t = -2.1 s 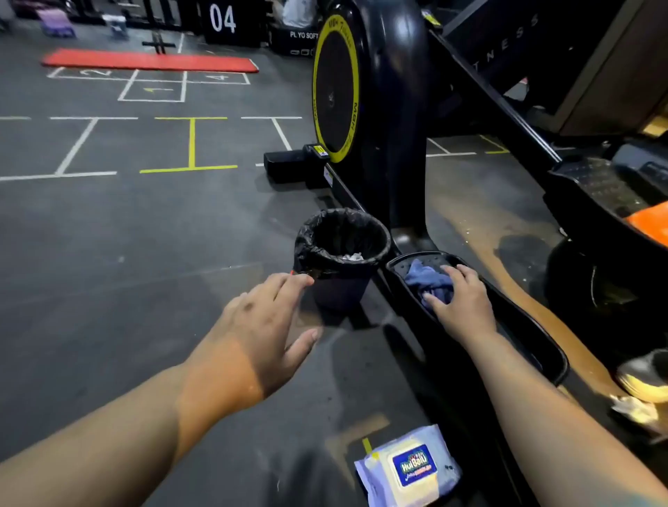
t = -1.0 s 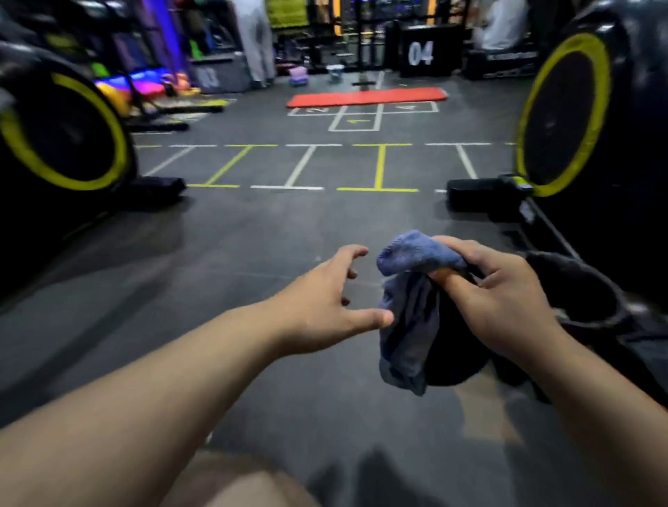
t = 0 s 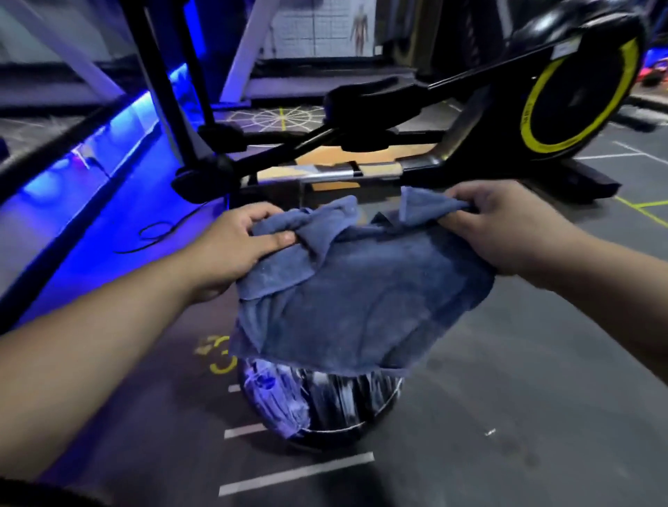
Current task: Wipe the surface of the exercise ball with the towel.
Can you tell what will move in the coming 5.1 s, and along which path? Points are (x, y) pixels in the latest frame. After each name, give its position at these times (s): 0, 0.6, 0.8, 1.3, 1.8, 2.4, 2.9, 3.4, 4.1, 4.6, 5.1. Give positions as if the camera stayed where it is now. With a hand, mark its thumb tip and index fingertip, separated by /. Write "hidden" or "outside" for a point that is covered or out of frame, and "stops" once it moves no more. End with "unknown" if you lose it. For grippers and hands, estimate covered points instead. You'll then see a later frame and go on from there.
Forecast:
blue towel: (360, 287) (322, 316) (319, 317) (345, 327) (341, 325) (320, 325) (372, 287) (384, 297) (395, 304) (374, 332) (373, 359)
black exercise ball: (322, 371) (322, 371) (322, 371) (322, 371) (322, 371) (316, 351) (342, 351) (345, 355) (347, 362) (336, 367) (334, 372)
left hand: (293, 239)/(296, 232) (299, 314)/(304, 273) (313, 349)/(345, 303) (328, 326)/(330, 290) (290, 314)/(302, 299) (279, 347)/(292, 285) (321, 349)/(326, 275) (334, 355)/(339, 281) (341, 351)/(330, 289) (347, 352)/(307, 311) (345, 378)/(306, 330)
right hand: (438, 215)/(430, 226) (350, 300)/(336, 276) (326, 337)/(322, 275) (356, 310)/(335, 274) (373, 306)/(350, 288) (326, 342)/(314, 318) (370, 275)/(355, 257) (397, 299)/(388, 288) (386, 294)/(380, 289) (353, 309)/(342, 292) (349, 333)/(345, 320)

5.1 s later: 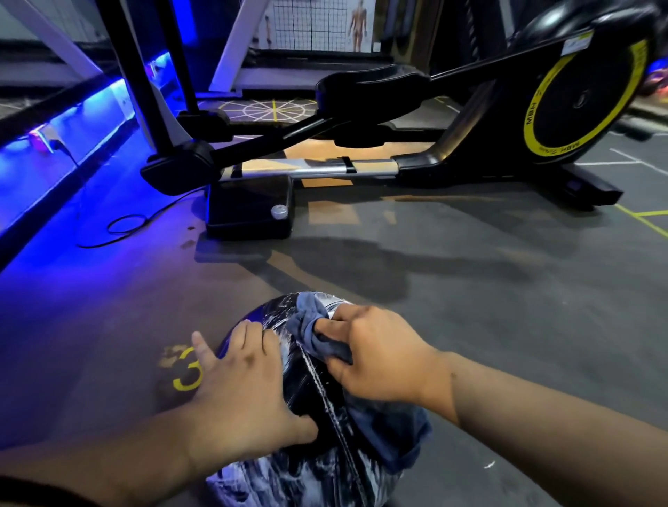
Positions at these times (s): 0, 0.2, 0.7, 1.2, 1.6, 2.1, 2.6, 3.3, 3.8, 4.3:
blue towel: (357, 395) (353, 400) (346, 396) (368, 369) (383, 366) (352, 369) (422, 328) (344, 357) (368, 333) (359, 349)
black exercise ball: (308, 410) (307, 413) (299, 416) (300, 406) (307, 416) (311, 423) (317, 419) (320, 420) (324, 425) (317, 427)
left hand: (321, 421)/(277, 353) (317, 427)/(273, 360) (276, 404)/(272, 339) (255, 359)/(280, 327) (257, 359)/(288, 326) (273, 355)/(297, 318) (276, 347)/(302, 318) (280, 352)/(305, 317) (291, 364)/(309, 328) (285, 372)/(302, 323)
right hand: (329, 360)/(324, 343) (326, 366)/(322, 349) (347, 394)/(331, 370) (335, 330)/(320, 318) (363, 323)/(338, 291) (349, 353)/(351, 349) (447, 240)/(420, 251) (343, 364)/(329, 327) (370, 352)/(347, 333) (364, 351)/(340, 373)

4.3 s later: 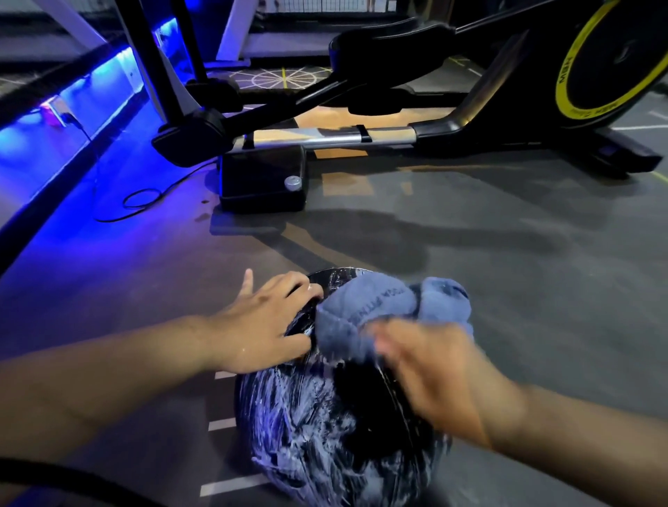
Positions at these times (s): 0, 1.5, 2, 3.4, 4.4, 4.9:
blue towel: (388, 308) (411, 330) (387, 335) (311, 330) (336, 292) (418, 306)
black exercise ball: (344, 387) (351, 385) (348, 380) (343, 387) (354, 375) (376, 369)
left hand: (308, 335)/(323, 288) (310, 314)/(327, 282) (305, 308)/(321, 281) (297, 320)/(312, 289) (317, 302)/(330, 273) (325, 320)/(332, 289)
right hand: (394, 310)/(368, 333) (415, 340)/(395, 307) (370, 364)/(364, 298) (347, 365)/(322, 350) (365, 339)/(336, 323) (434, 336)/(413, 318)

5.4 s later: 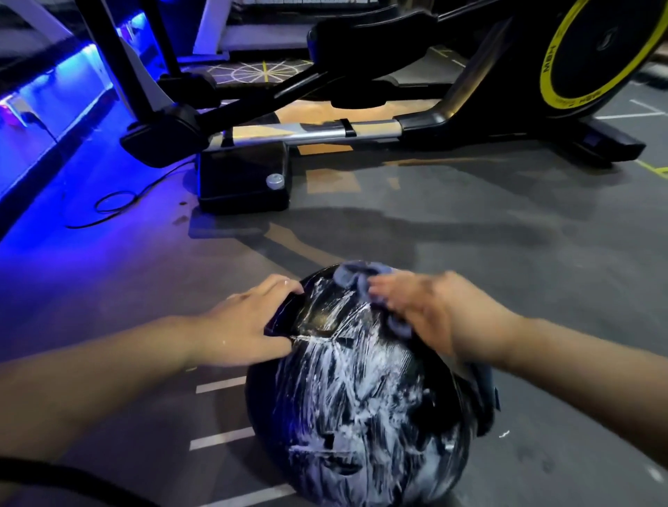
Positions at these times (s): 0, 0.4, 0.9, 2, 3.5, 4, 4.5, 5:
blue towel: (381, 293) (390, 290) (336, 302) (349, 309) (357, 297) (364, 289) (395, 375) (366, 363)
black exercise ball: (360, 385) (366, 391) (376, 397) (379, 395) (379, 379) (378, 379) (384, 385) (385, 384)
left hand: (295, 340)/(310, 291) (305, 352)/(320, 293) (321, 363)/(327, 304) (325, 355)/(338, 295) (323, 319)/(333, 278) (323, 306)/(333, 285) (332, 297)/(337, 295) (342, 281)/(344, 289)
right hand: (393, 305)/(374, 293) (384, 306)/(378, 301) (354, 346)/(337, 353) (369, 388)/(349, 366) (383, 332)/(366, 307) (351, 385)/(339, 322) (362, 452)/(319, 420) (347, 404)/(331, 360)

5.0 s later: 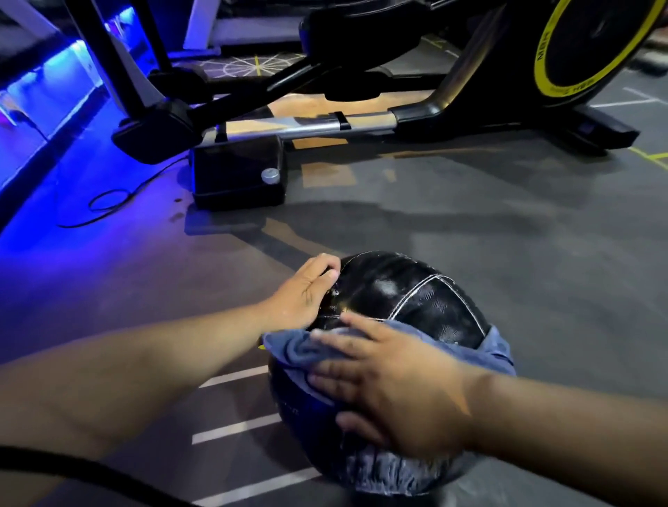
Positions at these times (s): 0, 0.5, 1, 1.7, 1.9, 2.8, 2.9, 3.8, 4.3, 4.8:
blue towel: (365, 350) (436, 336) (361, 286) (381, 319) (380, 324) (421, 331) (420, 327) (367, 308) (374, 362) (480, 328)
black exercise ball: (384, 371) (393, 371) (395, 368) (404, 374) (403, 376) (405, 376) (401, 372) (397, 373) (405, 380) (408, 378)
left hand: (339, 271)/(342, 279) (352, 332)/(349, 268) (333, 328)/(343, 291) (354, 309)/(355, 285) (345, 304)/(353, 288) (321, 299)/(347, 269) (315, 298)/(343, 269) (331, 314)/(343, 289) (345, 320)/(367, 282) (364, 352)/(373, 270)
right hand: (347, 390)/(330, 349) (399, 287)/(387, 249) (355, 337)/(331, 296) (373, 327)/(359, 341) (386, 310)/(379, 268) (455, 340)/(458, 301) (486, 363)/(482, 319) (412, 361)/(370, 319) (366, 385)/(326, 291) (432, 290)/(418, 249)

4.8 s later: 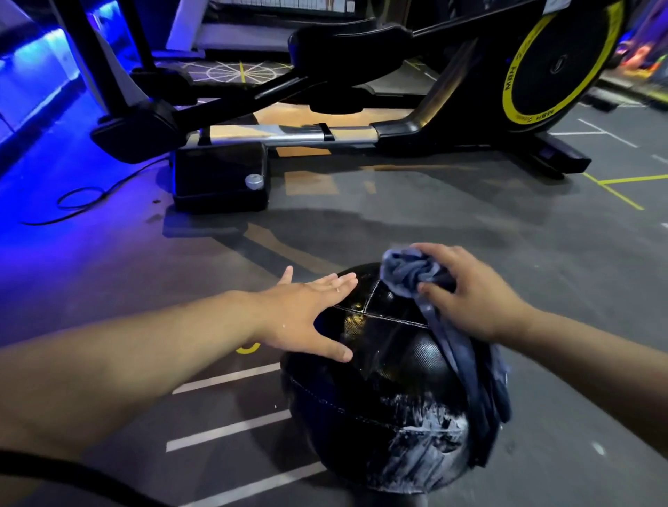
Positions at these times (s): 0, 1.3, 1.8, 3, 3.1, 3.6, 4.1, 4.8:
blue towel: (454, 329) (469, 344) (460, 339) (383, 374) (364, 395) (358, 364) (361, 329) (407, 318)
black exercise ball: (388, 376) (393, 374) (398, 374) (377, 384) (372, 388) (379, 395) (370, 391) (349, 368)
left hand: (348, 353)/(357, 275) (332, 390)/(360, 271) (333, 388)/(367, 270) (363, 291)/(362, 266) (354, 303)/(359, 277) (346, 316)/(346, 269) (345, 290)/(346, 264) (318, 307)/(337, 278)
right hand: (412, 294)/(400, 256) (432, 279)/(420, 257) (393, 271)/(375, 256) (384, 380)/(354, 360) (374, 394)/(341, 386) (372, 360)/(345, 346) (373, 335)/(350, 312) (414, 318)/(402, 292)

